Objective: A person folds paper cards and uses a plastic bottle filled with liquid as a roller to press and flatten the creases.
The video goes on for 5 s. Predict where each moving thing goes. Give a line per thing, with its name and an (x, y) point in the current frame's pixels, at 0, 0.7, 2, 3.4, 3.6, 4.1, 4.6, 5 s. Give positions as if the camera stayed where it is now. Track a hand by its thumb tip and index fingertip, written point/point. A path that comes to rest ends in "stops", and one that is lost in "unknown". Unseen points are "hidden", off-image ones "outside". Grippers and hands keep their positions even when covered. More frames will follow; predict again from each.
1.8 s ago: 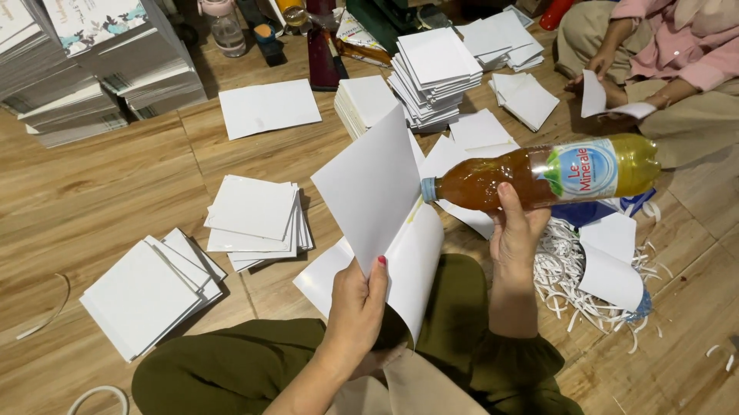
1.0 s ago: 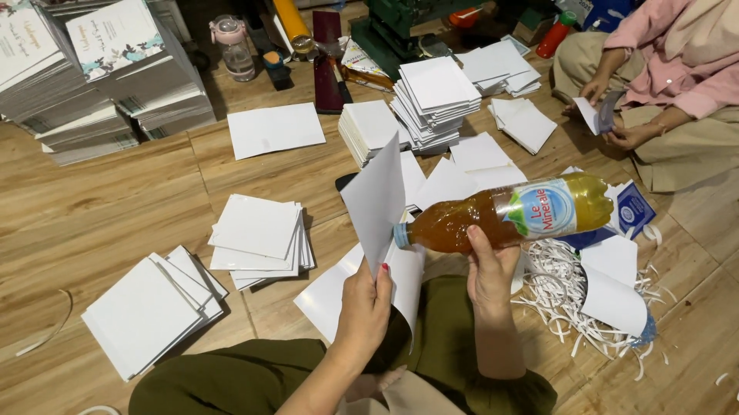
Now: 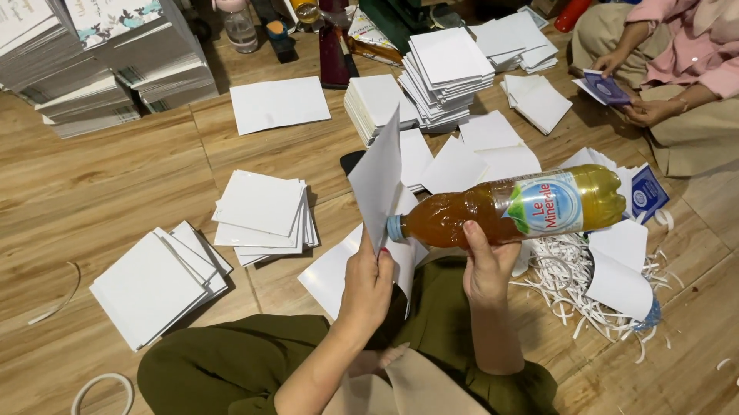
Le Minerale plastic bottle of amber liquid: (508, 211) (516, 206) (527, 209) (543, 197) (534, 201) (468, 235) (469, 232) (488, 233)
folded white paper card: (385, 213) (390, 213) (387, 223) (377, 212) (373, 215) (316, 201) (349, 229) (368, 246)
left hand: (381, 258)/(377, 214) (380, 260)/(379, 224) (386, 254)/(383, 216) (355, 257)/(366, 255) (362, 260)/(359, 250) (326, 232)/(325, 223) (370, 282)/(372, 280) (279, 271)/(313, 271)
right hand: (459, 221)/(487, 203) (472, 210)/(496, 198) (465, 223)/(506, 199) (561, 205)/(543, 186) (551, 210)/(522, 194) (495, 237)/(461, 223) (490, 246)/(459, 216) (509, 240)/(482, 215)

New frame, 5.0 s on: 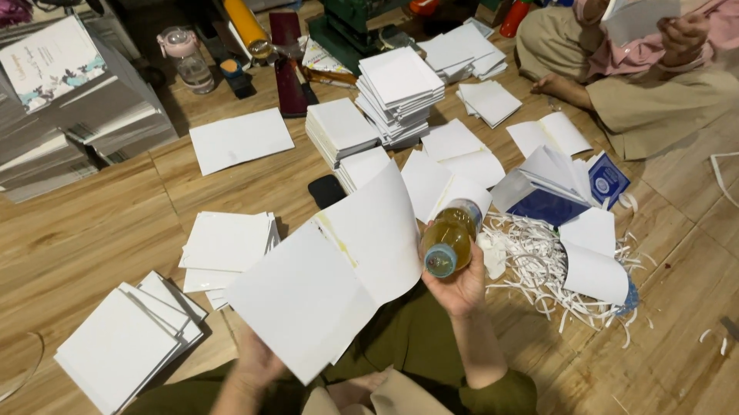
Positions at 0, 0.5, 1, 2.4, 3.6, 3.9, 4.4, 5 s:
Le Minerale plastic bottle of amber liquid: (450, 237) (449, 223) (459, 206) (462, 214) (474, 212) (483, 209) stops
folded white paper card: (341, 265) (351, 277) (351, 272) (342, 242) (356, 237) (359, 234) stops
left hand: (252, 306)/(288, 300) (295, 336)/(308, 303) (317, 330)/(315, 306) (365, 312)/(355, 276) (378, 317)/(349, 254) (380, 318)/(353, 254) stops
right hand: (469, 242)/(443, 220) (462, 228)/(437, 205) (472, 213)/(451, 192) (437, 229)/(445, 211) (450, 228)/(463, 204) (457, 225)/(473, 201) (459, 229)/(476, 202) (462, 227)/(476, 204)

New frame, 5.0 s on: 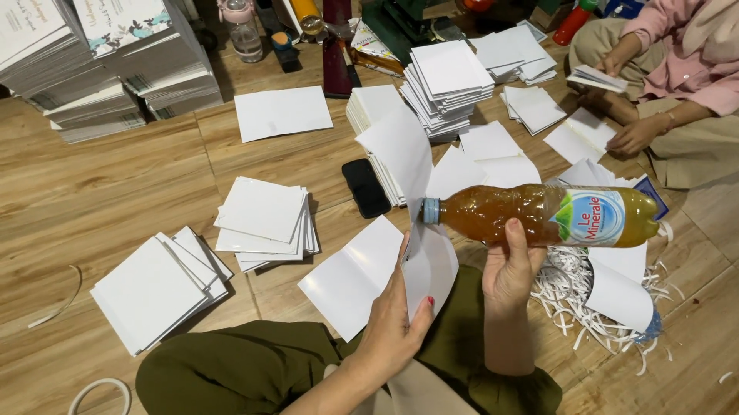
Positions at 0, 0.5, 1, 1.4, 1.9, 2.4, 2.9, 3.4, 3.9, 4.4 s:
Le Minerale plastic bottle of amber liquid: (542, 216) (548, 215) (549, 216) (548, 212) (557, 208) (562, 209) (564, 210) (545, 211) (483, 211) (440, 209)
folded white paper card: (416, 217) (421, 216) (420, 217) (420, 216) (421, 219) (427, 221) (429, 226) (407, 233) (375, 216) (296, 229)
left hand: (424, 305)/(405, 238) (425, 306)/(408, 237) (425, 307)/(408, 240) (425, 307)/(409, 240) (426, 309)/(409, 249) (430, 316)/(414, 249) (430, 318)/(417, 255) (414, 313)/(413, 311) (385, 297)/(378, 271) (292, 299)/(289, 285)
right hand: (512, 228)/(529, 207) (516, 226)/(540, 203) (516, 229)/(537, 206) (516, 224)/(536, 203) (523, 218)/(540, 201) (531, 216)/(546, 200) (535, 215)/(546, 202) (533, 213)/(536, 198) (494, 218)/(468, 207) (455, 212)/(426, 215)

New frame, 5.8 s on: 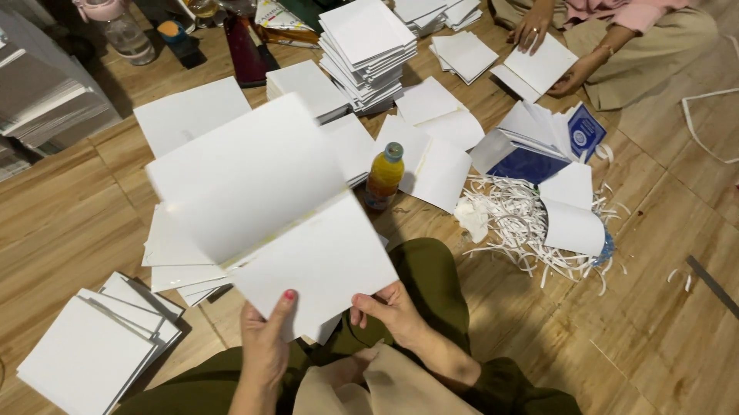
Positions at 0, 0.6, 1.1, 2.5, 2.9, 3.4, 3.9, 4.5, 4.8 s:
folded white paper card: (286, 227) (479, 160) (707, 249) (582, 313) stops
folded white paper card: (327, 325) (327, 325) (327, 325) (327, 325) (312, 268) (309, 271) (305, 282) (264, 297) (232, 318)
left hand: (289, 302)/(284, 299) (378, 300)/(367, 251) (356, 352)/(365, 334) (285, 303)/(252, 285) (272, 308)/(246, 292) (274, 310)/(235, 302) (289, 295)/(241, 262) (248, 305)/(249, 315) (234, 344)/(216, 334)
right hand: (357, 302)/(349, 297) (465, 235)/(455, 237) (645, 269)/(637, 259) (367, 250)/(368, 234) (364, 245)/(370, 233) (367, 238)/(370, 243) (354, 242)/(353, 241) (379, 204)/(358, 212) (418, 185)/(371, 190)

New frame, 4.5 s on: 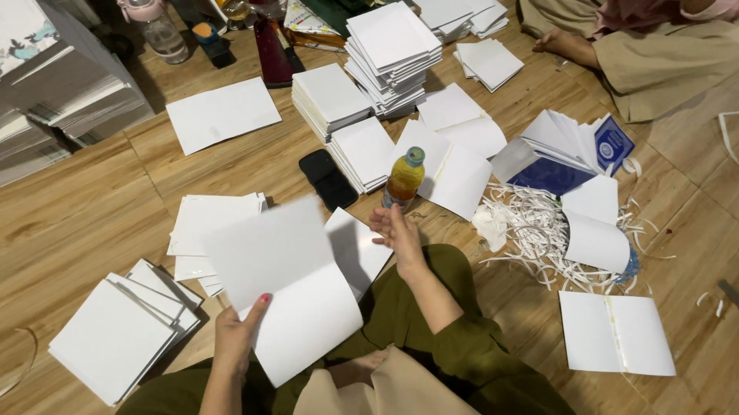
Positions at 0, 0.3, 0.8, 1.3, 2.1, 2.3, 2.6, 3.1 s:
Le Minerale plastic bottle of amber liquid: (404, 180) (404, 178) (399, 181) (422, 181) (459, 166) stops
folded white paper card: (284, 287) (257, 304) (272, 297) (308, 262) (317, 260) (316, 265) (320, 266) (327, 274)
left hand: (265, 298)/(265, 308) (250, 334)/(232, 324) (261, 323)/(261, 321) (305, 296)/(321, 304) (308, 297)/(333, 313) (310, 299)/(333, 323) (310, 298)/(335, 316) (306, 294)/(338, 302)
right hand: (396, 206)/(374, 212) (435, 189)/(387, 192) (412, 179)/(389, 190) (410, 203)/(406, 189) (437, 196)/(438, 179) stops

